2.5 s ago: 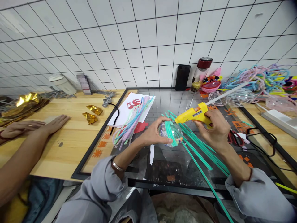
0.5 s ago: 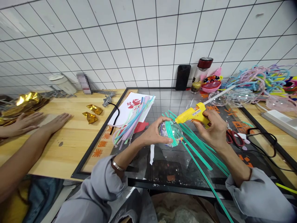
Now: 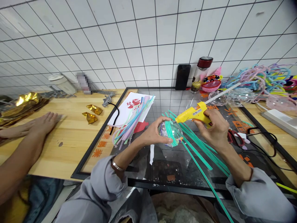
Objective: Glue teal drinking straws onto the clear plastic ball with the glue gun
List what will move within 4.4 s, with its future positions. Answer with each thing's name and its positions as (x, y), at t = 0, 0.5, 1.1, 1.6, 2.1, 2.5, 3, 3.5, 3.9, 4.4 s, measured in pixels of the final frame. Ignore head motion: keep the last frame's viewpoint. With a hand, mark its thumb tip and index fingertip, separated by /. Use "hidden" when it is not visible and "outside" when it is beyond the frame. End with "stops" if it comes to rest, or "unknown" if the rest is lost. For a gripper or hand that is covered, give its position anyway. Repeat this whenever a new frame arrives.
yellow hot glue gun: (193, 113) (194, 113) (199, 111) (197, 114) stops
right hand: (194, 120)/(200, 115) (195, 120)/(200, 116) (196, 115)/(200, 117) (194, 116)/(202, 116) (190, 122)/(185, 116) (186, 126)/(181, 121) (185, 127)/(180, 122) (173, 143)/(173, 119) (174, 142)/(174, 118) (173, 142)/(171, 123)

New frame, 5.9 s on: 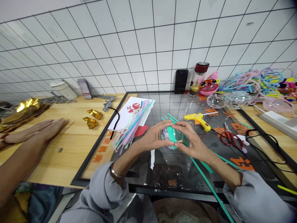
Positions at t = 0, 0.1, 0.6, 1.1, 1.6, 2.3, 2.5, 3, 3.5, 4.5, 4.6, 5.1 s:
yellow hot glue gun: (197, 118) (197, 118) (197, 118) (197, 118) (197, 118) (197, 118) (197, 118) (197, 118) (197, 118) (196, 117) (196, 117) (200, 111)
clear plastic ball with teal strips: (171, 136) (171, 136) (173, 136) (172, 137) (167, 128) (162, 123) (162, 123) (162, 123) (165, 126) (168, 131) stops
left hand: (174, 146)/(176, 125) (175, 151)/(176, 125) (177, 157)/(175, 124) (175, 154)/(176, 126) (159, 128)/(169, 119) (152, 115)/(165, 117) (151, 114)/(164, 116) (155, 118)/(163, 117) (170, 133)/(163, 117) (174, 142)/(168, 120) (174, 142)/(169, 120) (174, 145)/(171, 121)
right hand: (174, 144)/(172, 127) (174, 144)/(172, 127) (173, 143)/(173, 124) (172, 144)/(174, 123) (185, 131)/(185, 117) (177, 140)/(177, 122) (173, 146)/(173, 126) (172, 144)/(176, 123) (174, 146)/(170, 131) (193, 120)/(202, 119) (193, 120)/(202, 119) (198, 117)/(205, 113)

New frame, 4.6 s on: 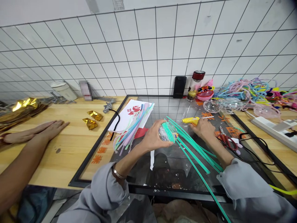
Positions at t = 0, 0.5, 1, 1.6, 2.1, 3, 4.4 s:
yellow hot glue gun: (193, 121) (198, 115) (194, 118) (192, 119) stops
right hand: (190, 124)/(199, 122) (195, 120)/(202, 116) (194, 124)/(200, 119) (191, 125)/(197, 121) stops

